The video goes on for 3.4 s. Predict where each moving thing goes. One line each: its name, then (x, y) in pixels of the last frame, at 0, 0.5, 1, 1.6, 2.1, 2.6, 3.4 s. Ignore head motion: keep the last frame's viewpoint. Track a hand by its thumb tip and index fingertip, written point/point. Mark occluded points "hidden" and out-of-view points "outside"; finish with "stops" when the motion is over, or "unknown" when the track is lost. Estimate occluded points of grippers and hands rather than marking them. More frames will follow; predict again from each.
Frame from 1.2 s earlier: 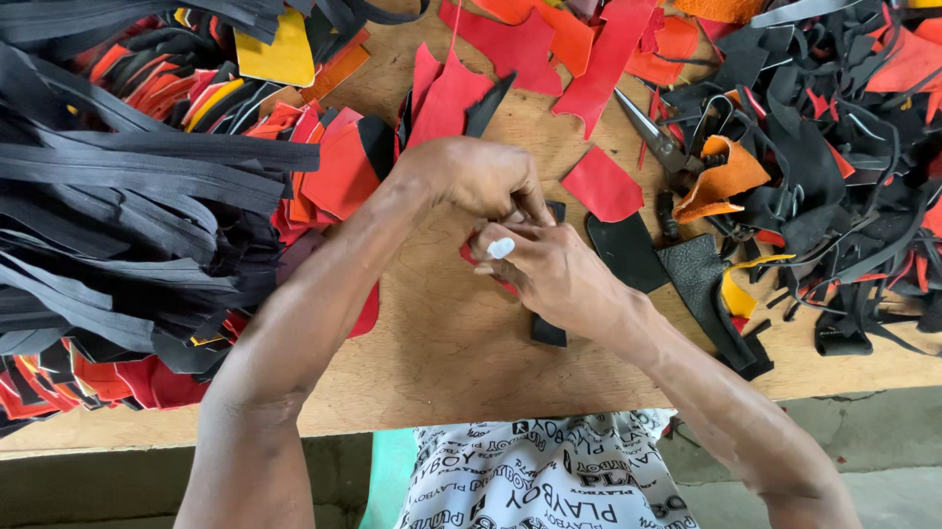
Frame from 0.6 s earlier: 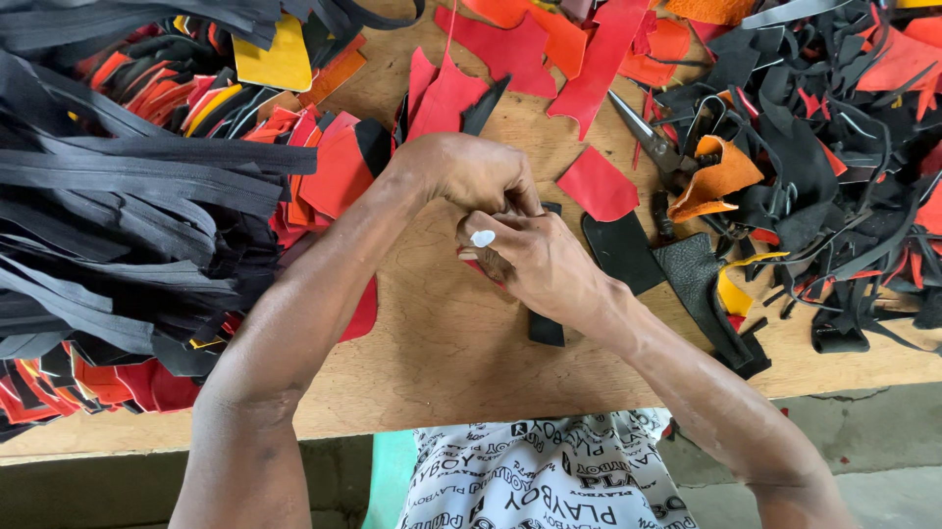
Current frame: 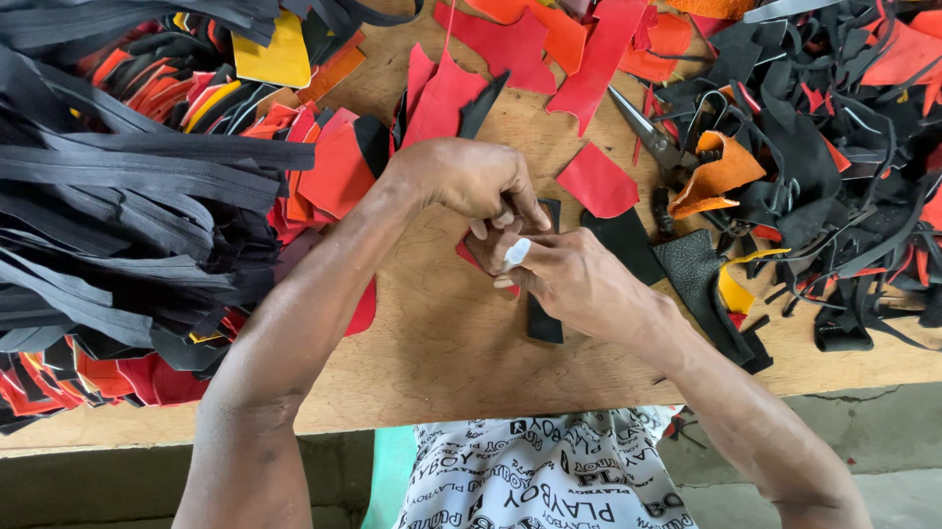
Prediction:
white pen: (515, 254) (552, 248) (585, 215) (592, 162) (558, 187) (568, 207) (568, 207)
brown leather template: (490, 250) (499, 251) (497, 257) (527, 239) (535, 245) (519, 236) (444, 194)
metal scissors: (658, 147) (658, 147) (658, 147) (658, 147) (658, 147) (658, 147) (706, 130)
left hand: (494, 222)/(546, 225) (489, 222)/(545, 230) (495, 230)/(525, 244) (488, 293)/(540, 245) (512, 286)/(531, 231) (508, 277)/(516, 218) (504, 289)/(464, 242)
right hand: (506, 278)/(505, 266) (530, 275)/(534, 263) (528, 255)/(533, 241) (612, 205)/(616, 162) (544, 269)/(537, 218) (671, 214)/(674, 197) (692, 228)/(682, 199)

